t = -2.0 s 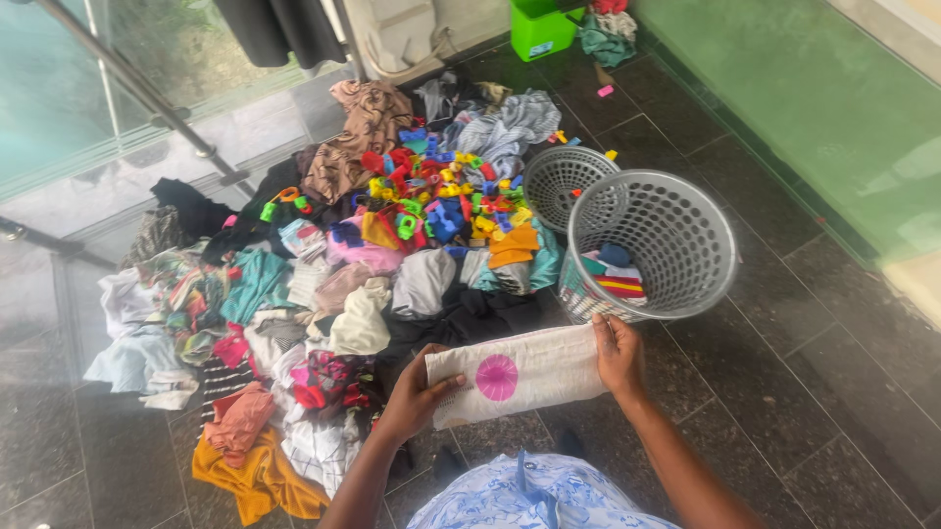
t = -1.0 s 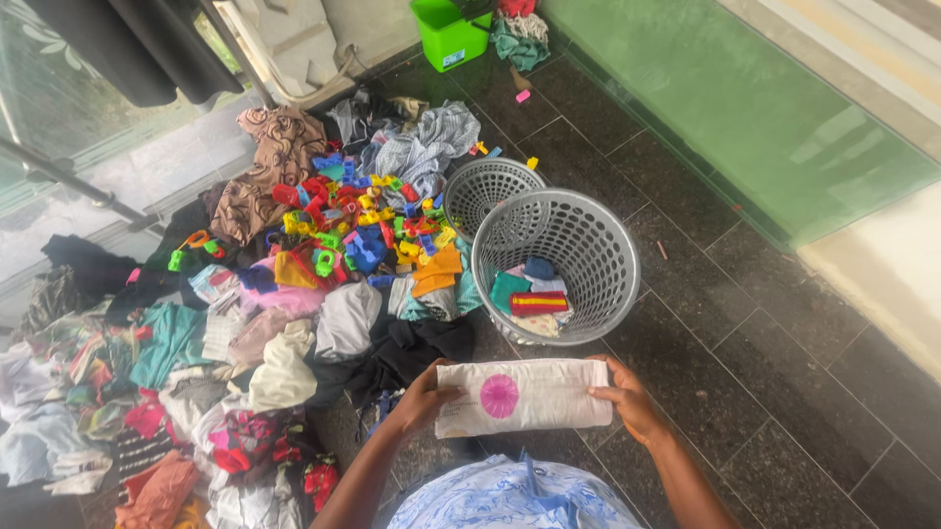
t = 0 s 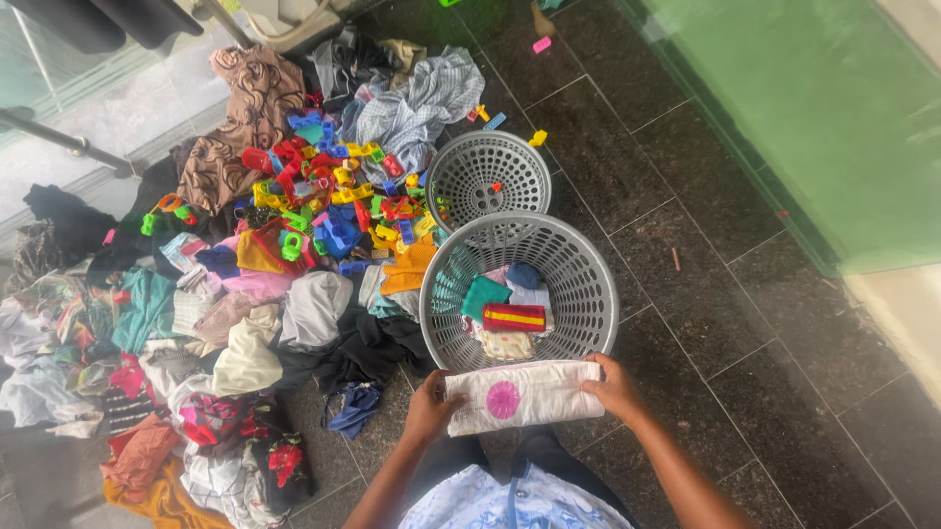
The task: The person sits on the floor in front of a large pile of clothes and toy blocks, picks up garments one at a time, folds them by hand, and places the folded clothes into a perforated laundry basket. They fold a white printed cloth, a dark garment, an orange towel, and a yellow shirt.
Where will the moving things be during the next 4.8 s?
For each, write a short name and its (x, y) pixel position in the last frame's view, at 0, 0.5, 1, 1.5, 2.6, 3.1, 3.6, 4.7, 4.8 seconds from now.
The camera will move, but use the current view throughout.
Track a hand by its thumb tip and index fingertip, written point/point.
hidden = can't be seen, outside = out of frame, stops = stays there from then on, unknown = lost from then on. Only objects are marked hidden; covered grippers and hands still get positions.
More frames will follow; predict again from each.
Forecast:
white cloth with pink circle print: (523, 395) (530, 350) (529, 348) (518, 358) (510, 327) stops
left hand: (463, 400)/(454, 380) (484, 337)/(476, 326) (482, 337)/(489, 329) (479, 348)/(483, 341) (491, 353)/(492, 336) (486, 407)/(483, 392) (443, 499)/(435, 477) outside outside
right hand: (582, 386)/(580, 366) (581, 344)/(584, 330) (569, 342)/(571, 333) (552, 348)/(552, 342) (567, 346)/(563, 330) (615, 437)/(607, 425) (601, 449)/(597, 440) (322, 500)/(322, 493) (293, 495)/(293, 488)

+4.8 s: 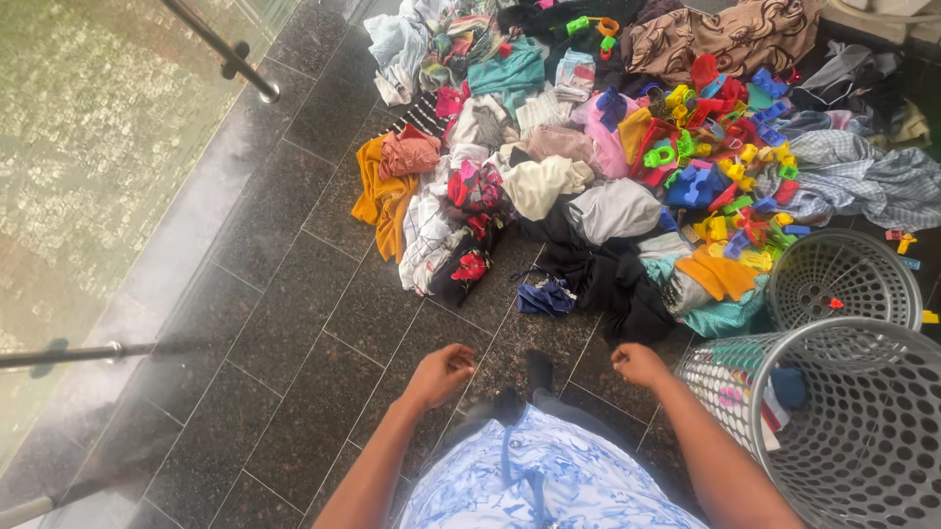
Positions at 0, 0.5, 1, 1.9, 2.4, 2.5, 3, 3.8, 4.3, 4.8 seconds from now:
black garment with red flowers: (463, 264) (463, 264) (463, 264) (485, 274) (478, 204) (469, 183) (516, 207) (520, 147) (531, 162) (552, 150)
left hand: (469, 370)/(470, 356) (423, 294)/(425, 281) (430, 266)/(433, 259) (465, 276)/(468, 271) (439, 236)/(448, 248) (442, 216)/(454, 226) (491, 229)/(517, 222) (524, 137)/(535, 139) (517, 181)/(537, 177) (498, 137)/(519, 101)
right hand: (602, 359)/(601, 352) (537, 292)/(536, 290) (492, 283)/(494, 278) (487, 284)/(486, 279) (461, 230)/(458, 220) (449, 233)/(441, 219) (567, 186)/(541, 186) (547, 174)/(548, 144) (575, 108)/(574, 102) (634, 76)/(628, 68)

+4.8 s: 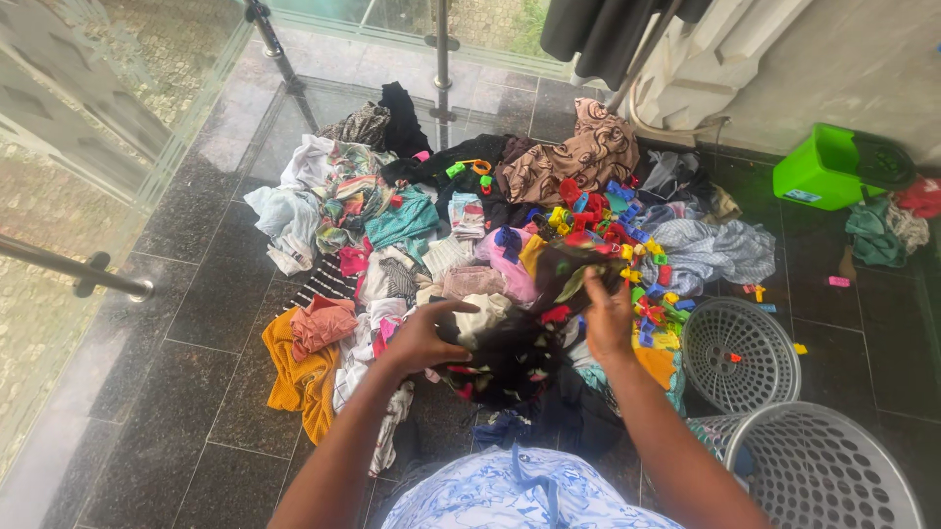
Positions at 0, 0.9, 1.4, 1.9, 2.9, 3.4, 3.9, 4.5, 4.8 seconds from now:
black garment with red flowers: (518, 345) (519, 299) (514, 321) (539, 357) (525, 331) (532, 334) (538, 321) (515, 361) (538, 329)
left hand: (468, 358)/(477, 312) (511, 281)/(522, 256) (417, 320)/(434, 332) (491, 299)/(500, 293) (506, 368)/(507, 322) (487, 313)/(501, 319) (503, 326)/(506, 333) (504, 334)/(512, 294) (439, 307)/(438, 284)
right hand: (589, 274)/(580, 266) (521, 321)/(516, 289) (591, 302)/(563, 269) (608, 354)/(602, 351) (525, 341)/(521, 319) (607, 310)/(592, 305) (608, 297)/(598, 291) (528, 359)/(538, 359) (669, 303)/(668, 292)

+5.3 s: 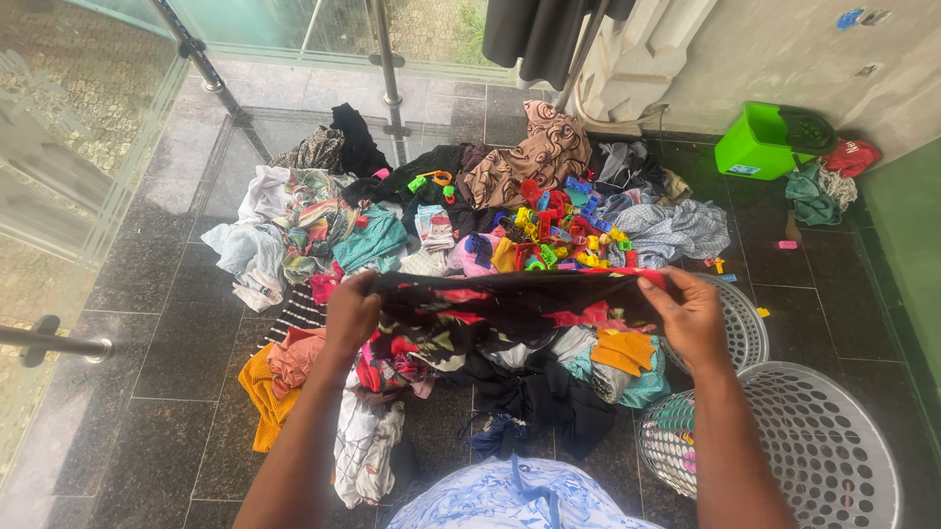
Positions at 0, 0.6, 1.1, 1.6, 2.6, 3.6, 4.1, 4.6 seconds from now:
black garment with red flowers: (507, 309) (486, 314) (530, 351) (533, 341) (407, 315) (491, 310) (478, 336) (466, 331)
left hand: (376, 296)/(381, 278) (491, 335)/(498, 317) (516, 350)/(530, 327) (511, 286)/(527, 291) (289, 225)/(314, 208) (380, 282)/(389, 275) (379, 339)/(384, 279) (365, 302)/(379, 281)
right hand: (643, 280)/(640, 279) (526, 295)/(527, 299) (540, 319)/(540, 320) (565, 332)/(559, 327) (537, 317)/(523, 318) (622, 283)/(617, 267) (619, 320)/(599, 301) (597, 313)/(592, 305)

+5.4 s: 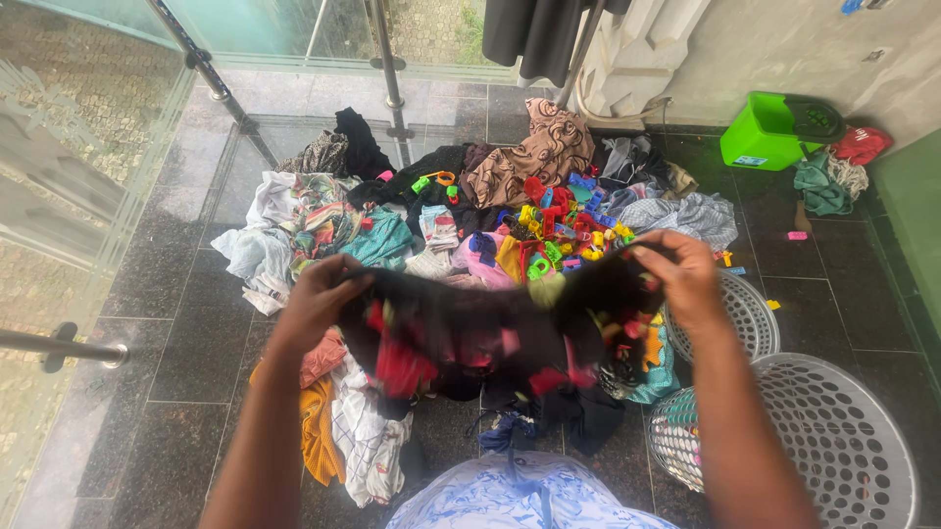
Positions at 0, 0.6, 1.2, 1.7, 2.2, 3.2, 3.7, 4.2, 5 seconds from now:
black garment with red flowers: (493, 335) (492, 301) (493, 346) (483, 322) (496, 288) (472, 345) (482, 399) (507, 388) (510, 423)
left hand: (369, 279)/(366, 282) (505, 316)/(498, 280) (455, 313)/(470, 293) (465, 275)/(475, 258) (502, 342)/(494, 242) (455, 251)/(459, 231) (437, 342)/(495, 356) (453, 473)/(455, 457) (472, 435)/(487, 423)
right hand: (640, 256)/(637, 251) (516, 285)/(514, 277) (531, 352)/(516, 313) (509, 289)/(498, 273) (526, 263)/(508, 248) (511, 428)/(488, 371) (532, 399)/(504, 376) (581, 316)/(521, 327) (522, 367)/(474, 375)

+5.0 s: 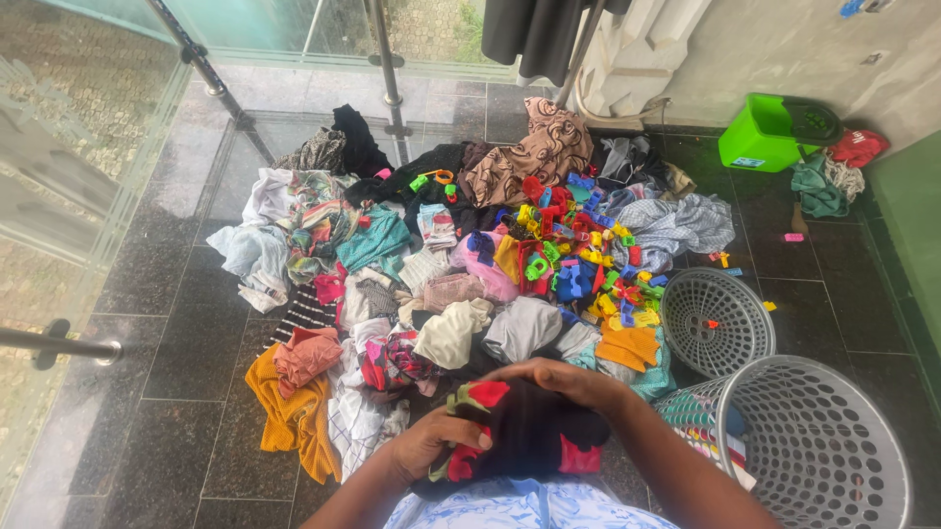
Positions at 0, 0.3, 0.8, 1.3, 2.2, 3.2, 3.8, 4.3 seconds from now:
black garment with red flowers: (518, 429) (498, 399) (506, 379) (512, 342) (494, 339) (473, 328) (484, 334) (478, 342)
left hand: (478, 440)/(493, 428) (450, 427)/(473, 396) (480, 352)/(495, 366) (491, 356)/(461, 307) (476, 331)/(469, 311) (473, 329)/(463, 304) (416, 328)/(460, 297) (437, 328)/(471, 307)
right hand: (533, 374)/(482, 380) (587, 380)/(500, 346) (527, 341)/(513, 331) (544, 319)/(536, 306) (525, 326)/(516, 314) (527, 340)/(509, 337) (526, 308)/(501, 304) (504, 313)/(513, 314)

